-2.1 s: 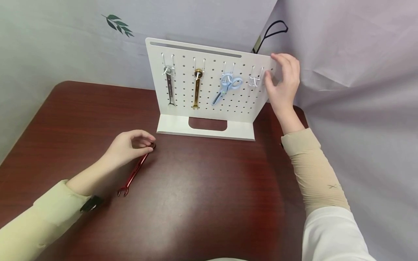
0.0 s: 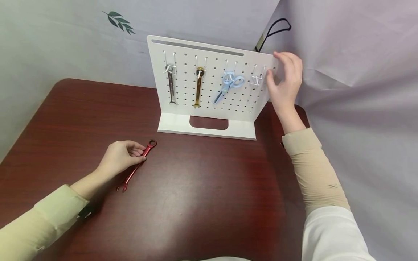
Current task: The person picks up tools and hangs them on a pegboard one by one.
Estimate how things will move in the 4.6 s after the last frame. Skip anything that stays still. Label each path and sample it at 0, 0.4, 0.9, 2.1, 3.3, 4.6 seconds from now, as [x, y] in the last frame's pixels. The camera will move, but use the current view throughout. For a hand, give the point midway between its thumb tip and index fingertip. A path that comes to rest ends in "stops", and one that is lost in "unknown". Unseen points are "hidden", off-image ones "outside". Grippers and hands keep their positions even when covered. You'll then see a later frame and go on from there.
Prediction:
red combination wrench: [137, 165] [140, 158] [143, 158] [164, 147] [225, 122] [245, 105]
left hand: [140, 156] [138, 156] [140, 158] [168, 139] [229, 114] [249, 95]

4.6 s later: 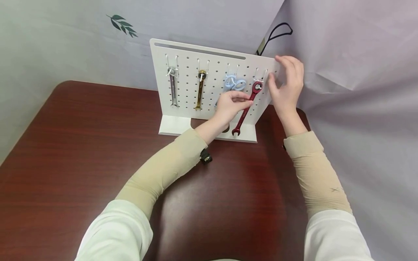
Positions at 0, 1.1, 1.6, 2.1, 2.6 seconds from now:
red combination wrench: [247, 108] [249, 102] [250, 100] stops
left hand: [250, 98] [250, 93] [248, 93] [243, 98] [235, 104]

